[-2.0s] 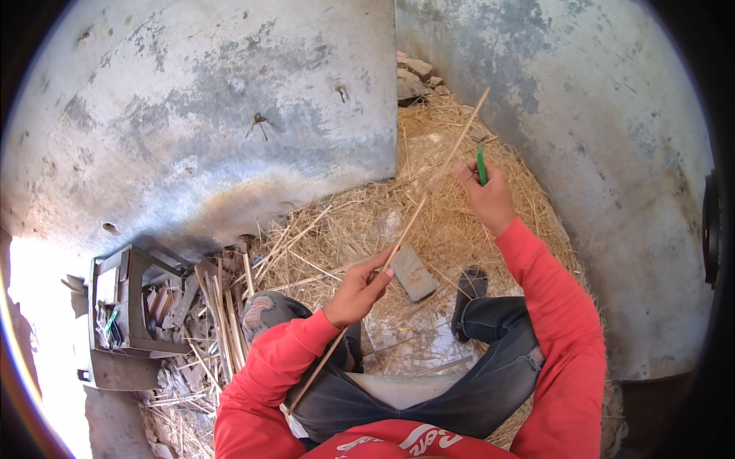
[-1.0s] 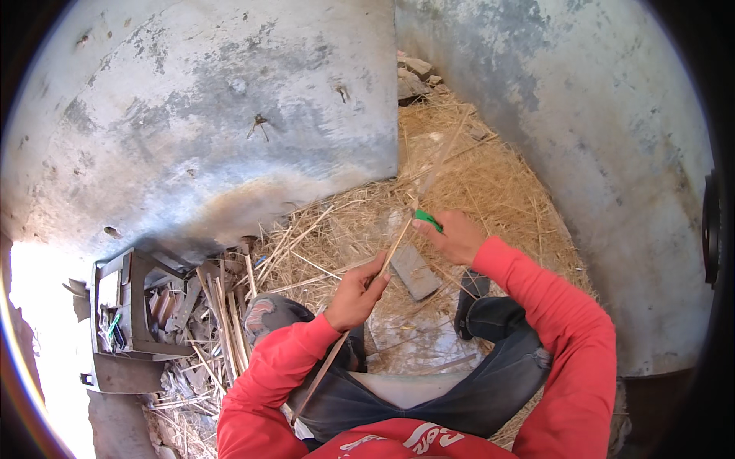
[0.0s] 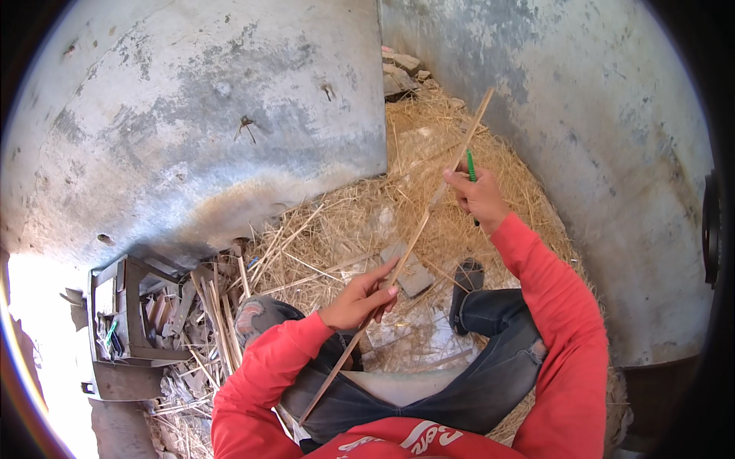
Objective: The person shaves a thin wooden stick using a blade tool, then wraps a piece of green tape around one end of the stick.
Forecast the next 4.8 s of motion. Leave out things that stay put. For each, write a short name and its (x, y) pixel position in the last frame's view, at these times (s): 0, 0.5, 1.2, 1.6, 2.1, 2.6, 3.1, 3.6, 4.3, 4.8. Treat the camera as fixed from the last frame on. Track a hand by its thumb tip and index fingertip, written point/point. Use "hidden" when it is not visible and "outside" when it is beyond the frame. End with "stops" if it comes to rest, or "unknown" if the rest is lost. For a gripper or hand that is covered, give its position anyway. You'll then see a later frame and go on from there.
long thin wooden stick: (407, 252) (377, 246) (370, 264) (370, 283) (378, 259) (371, 280) (355, 260) (364, 255) (364, 268) (375, 262)
green utility knife: (472, 174) (421, 217) (430, 196) (536, 171) (411, 246) (416, 236) (421, 224) (396, 253) (403, 248) (408, 245)
left hand: (395, 290)/(400, 257) (379, 250)/(393, 231) (374, 265)/(387, 253) (359, 301)/(375, 289) (378, 266)/(393, 251) (363, 299)/(379, 285) (355, 267)/(368, 250) (364, 271)/(367, 246) (357, 294)/(365, 270) (376, 274)/(386, 251)
right hand: (446, 173)/(449, 181) (404, 223)/(413, 225) (417, 199)/(431, 208) (535, 167)/(538, 179) (401, 249)/(404, 239) (533, 159)/(533, 179) (408, 229)/(415, 225) (385, 261)/(399, 255) (524, 158)/(523, 169) (396, 250)/(411, 250)

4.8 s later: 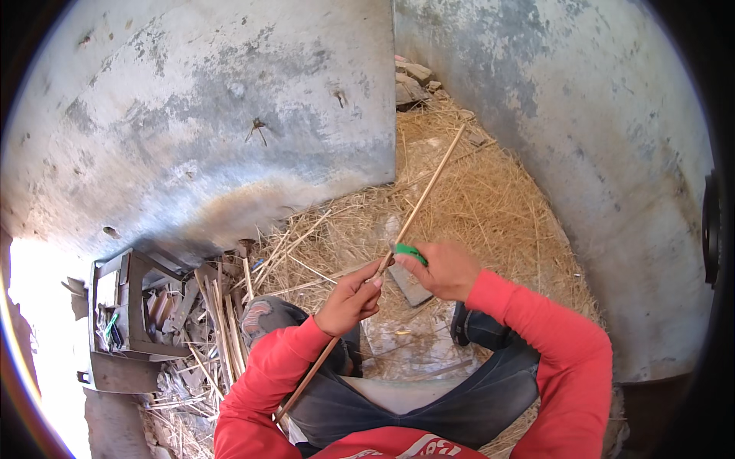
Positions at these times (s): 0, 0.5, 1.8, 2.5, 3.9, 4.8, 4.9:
long thin wooden stick: (380, 270) (374, 280) (391, 300) (395, 285) (398, 305) (411, 272) (413, 271)
green utility knife: (413, 254) (457, 191) (487, 196) (491, 196) (469, 196) (487, 201) (490, 199)
left hand: (381, 281)/(392, 259) (379, 289)/(392, 268) (389, 303)/(408, 294) (389, 298)/(408, 286) (235, 306)/(223, 287) (406, 286)/(411, 255) (424, 280)/(430, 252)
right hand: (402, 259)/(416, 259) (449, 192)/(459, 195) (475, 190)/(487, 210) (475, 192)/(478, 200) (447, 192)/(454, 211) (463, 192)/(470, 209) (467, 191)/(471, 209)

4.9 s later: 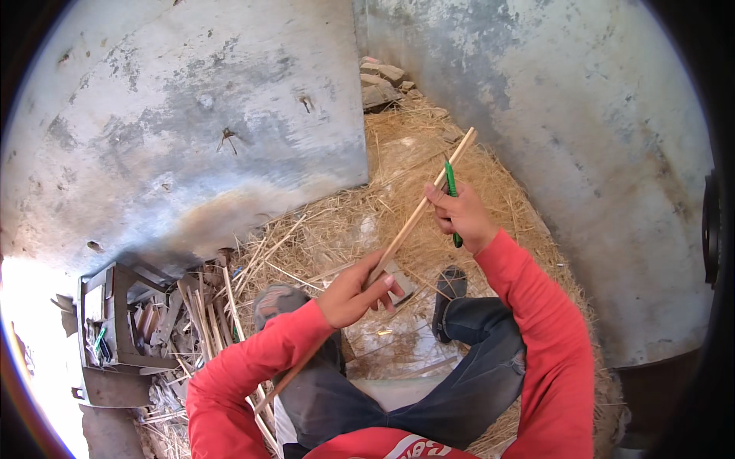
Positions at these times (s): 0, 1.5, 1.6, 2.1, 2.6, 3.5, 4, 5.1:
long thin wooden stick: (377, 270) (346, 305) (346, 304) (354, 301) (350, 308) (346, 310) (355, 283) (339, 278)
green utility knife: (452, 193) (437, 201) (438, 200) (447, 199) (447, 200) (448, 195) (441, 190) (440, 182)
left hand: (387, 278)/(393, 250) (360, 308)/(366, 276) (360, 311)/(366, 278) (267, 301)/(252, 267) (84, 357)/(62, 354) (158, 309)/(149, 292) (372, 276)/(382, 256) (346, 289)/(356, 266)
right hand: (428, 187)/(433, 204) (413, 194)/(424, 208) (413, 194)/(423, 207) (425, 194)/(436, 211) (423, 194)/(434, 209) (427, 187)/(436, 207) (427, 187)/(435, 189) (433, 188)/(437, 190)

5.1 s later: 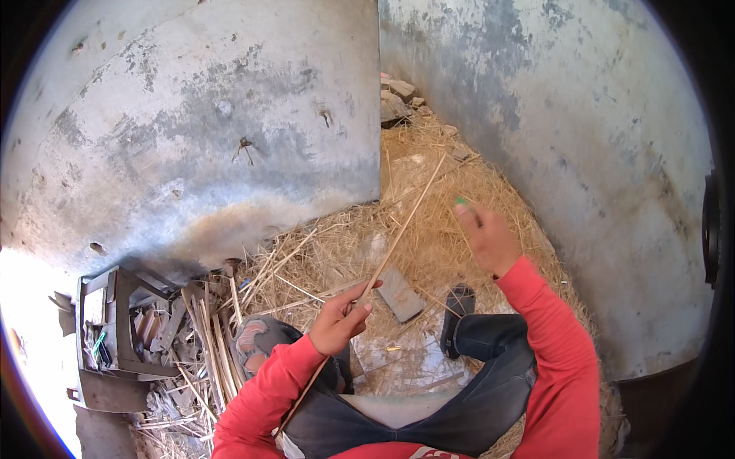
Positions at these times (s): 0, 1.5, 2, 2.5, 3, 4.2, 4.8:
long thin wooden stick: (363, 296) (367, 315) (393, 310) (399, 331) (372, 299) (366, 311) (396, 294)
green utility knife: (464, 204) hidden (489, 191) (473, 217) (409, 258) (478, 187) (480, 209)
left hand: (370, 308)/(380, 284) (373, 327)/(387, 308) (398, 323)/(405, 294) (417, 322)/(420, 288) (386, 295)/(391, 269) (380, 309)/(389, 285) (397, 302)/(404, 279)
right hand: (459, 211)/(459, 212) (513, 190)/(507, 208) (467, 195)/(476, 207) (454, 224)/(459, 233) (397, 263)/(409, 257) (469, 191)/(478, 207) (452, 201)/(450, 210)

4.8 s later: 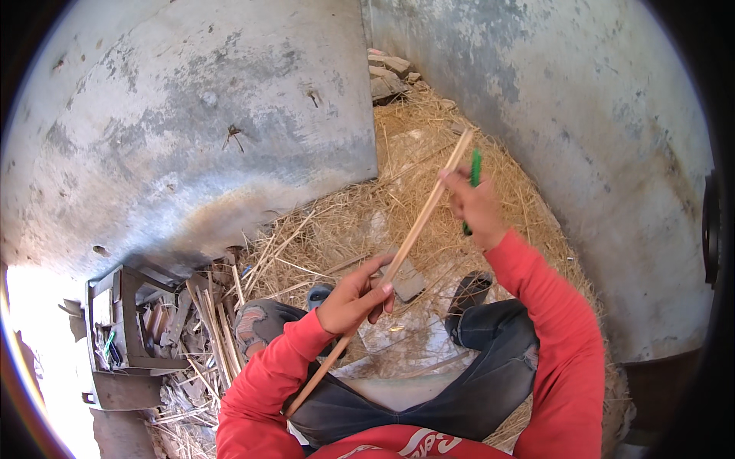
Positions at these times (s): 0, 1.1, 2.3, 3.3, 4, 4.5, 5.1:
long thin wooden stick: (388, 275) (369, 265) (375, 286) (373, 273) (368, 279) (376, 285) (371, 265)
green utility knife: (474, 182) (443, 175) hidden (411, 246) (411, 236) (408, 242) (404, 248)
left hand: (389, 283)/(397, 259) (370, 276)/(374, 254) (369, 307)/(374, 290) (366, 292)/(375, 267) (364, 293)/(374, 268) (364, 305)/(377, 280) (365, 279)/(378, 259)
right hand: (444, 175)/(443, 185) (430, 178)/(445, 194) (512, 166)/(516, 181) (396, 252)/(415, 250) (394, 254)/(406, 246) (505, 156)/(510, 181) (394, 250)/(400, 243)

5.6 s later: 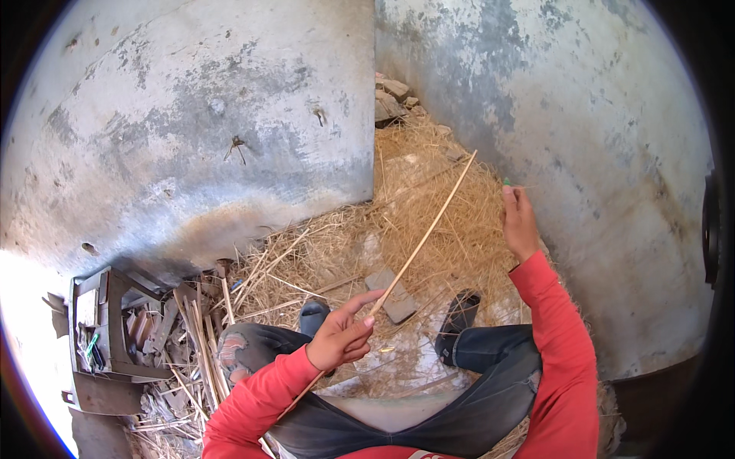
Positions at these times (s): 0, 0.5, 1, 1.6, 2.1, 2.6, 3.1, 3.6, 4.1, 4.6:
long thin wooden stick: (380, 302) (370, 298) (378, 296) (368, 286) (363, 293) (344, 286) (363, 288) (351, 292) (372, 293) (372, 308)
green utility knife: (509, 185) (408, 261) (510, 182) (458, 220) (388, 295) (394, 311) (392, 311) (430, 267) (403, 288) (430, 231)
left hand: (371, 320)/(383, 294) (369, 306)/(379, 287) (369, 313)/(382, 288) (364, 299)/(373, 275) (383, 305)/(381, 291) (363, 293)/(364, 288) (384, 305)/(382, 303) (365, 293)/(362, 269) (375, 300)/(386, 281) (372, 315)/(386, 296)
right hand: (509, 188)/(499, 202) (403, 266)/(405, 258) (510, 186)/(506, 190) (461, 224)/(453, 196) (412, 307)/(381, 277) (405, 318)/(380, 286) (397, 321)/(380, 279) (430, 275)/(441, 277) (394, 296)/(399, 284) (421, 237)/(423, 227)

